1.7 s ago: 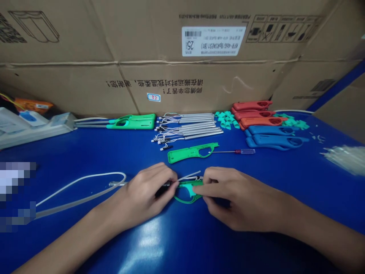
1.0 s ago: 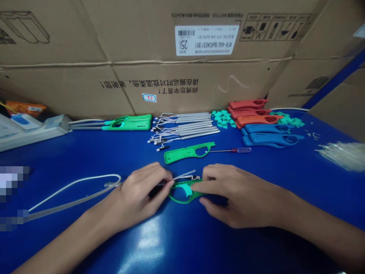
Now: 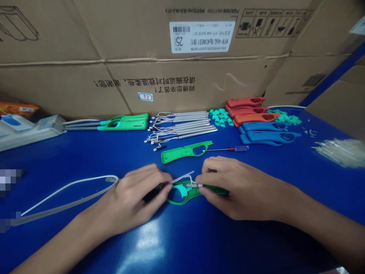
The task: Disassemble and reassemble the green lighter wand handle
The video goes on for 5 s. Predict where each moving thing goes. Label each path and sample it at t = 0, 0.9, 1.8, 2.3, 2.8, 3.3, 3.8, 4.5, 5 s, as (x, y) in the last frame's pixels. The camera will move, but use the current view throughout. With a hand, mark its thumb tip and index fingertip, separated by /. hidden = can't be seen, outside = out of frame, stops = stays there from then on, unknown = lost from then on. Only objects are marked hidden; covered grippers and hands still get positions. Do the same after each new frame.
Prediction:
green lighter handle shell with teal trigger: (192, 191) (191, 191) (191, 192) (190, 192) (189, 191) (188, 192) (186, 190) (185, 191) (183, 193)
metal lighter wand tube with wires: (137, 181) (136, 183) (137, 183) (141, 180) (138, 180) (134, 183) (137, 181) (145, 184) (144, 184)
left hand: (170, 187)/(175, 185) (169, 187)/(179, 182) (171, 190)/(181, 182) (173, 186)/(179, 184) (167, 188)/(176, 188) (165, 186)/(174, 186) (161, 185)/(174, 180) (171, 191)/(183, 184) (169, 191)/(182, 188)
right hand: (205, 189)/(204, 196) (202, 189)/(205, 195) (207, 192)/(212, 200) (207, 195)/(218, 204) (218, 192)/(209, 201) (202, 195)/(202, 201) (193, 192)/(196, 195) (190, 185)/(184, 187) (194, 189)/(195, 206)

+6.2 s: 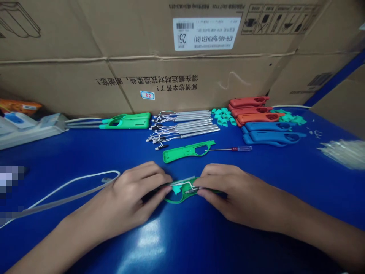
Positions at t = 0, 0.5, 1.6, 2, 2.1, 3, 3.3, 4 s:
metal lighter wand tube with wires: (136, 183) (133, 191) (136, 190) (136, 198) (135, 196) (133, 191) (131, 192) (126, 192)
left hand: (169, 188)/(176, 186) (157, 187)/(163, 191) (162, 192)/(169, 188) (159, 194)/(168, 192) (159, 192)/(168, 188) (163, 189)/(170, 181) (168, 185)/(173, 187) (174, 181)/(176, 185)
right hand: (203, 191)/(196, 198) (201, 189)/(193, 191) (203, 188)/(194, 190) (201, 187)/(194, 190) (201, 187)/(194, 191) (200, 186)/(194, 189) (200, 185)/(192, 187) (201, 179)/(194, 185)

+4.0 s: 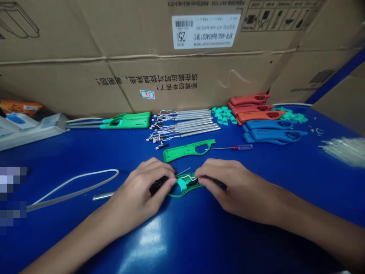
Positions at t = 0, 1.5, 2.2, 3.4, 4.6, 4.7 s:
right hand: (202, 178)/(195, 184) (202, 180)/(199, 188) (199, 181)/(194, 188) (197, 179)/(192, 188) (195, 192)/(196, 196) (195, 193)/(196, 196)

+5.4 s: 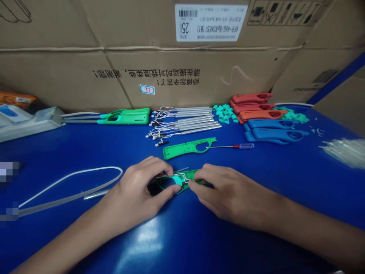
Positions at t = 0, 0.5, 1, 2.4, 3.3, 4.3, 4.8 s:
green lighter handle shell with teal trigger: (186, 180) (185, 181) (185, 183) (185, 187) stops
metal lighter wand tube with wires: (119, 190) (120, 187) (121, 187) (125, 185) stops
left hand: (176, 184)/(172, 180) (174, 186)/(171, 185) (175, 186)/(175, 183) (168, 182)/(175, 181) stops
right hand: (197, 191)/(195, 194) (200, 191)/(191, 191) (197, 190)/(191, 191) (196, 194)/(183, 189) (197, 195)/(185, 189) (195, 192)/(186, 191) (198, 191)/(183, 189)

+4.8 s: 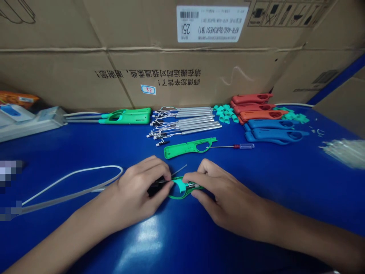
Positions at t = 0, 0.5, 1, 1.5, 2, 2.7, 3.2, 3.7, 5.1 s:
green lighter handle shell with teal trigger: (188, 187) (190, 182) (193, 180) (193, 179) (193, 179) (191, 177) (192, 178) (192, 179) (189, 186)
metal lighter wand tube with wires: (127, 186) (131, 183) (137, 182) stops
left hand: (171, 181)/(172, 184) (165, 184)/(174, 180) (161, 182)/(167, 182) (162, 179)/(166, 179) (158, 179)/(161, 184) (173, 182)/(173, 174) (172, 178)/(179, 175) (171, 175)/(180, 174) (166, 180)/(181, 179)
right hand: (198, 191)/(184, 189) (197, 189)/(189, 182) (201, 186)/(196, 183) (198, 183)/(194, 184) (197, 184)/(191, 166) (196, 183)/(190, 167) (197, 183)/(194, 179) (199, 179)/(195, 182) (194, 187)/(188, 187)

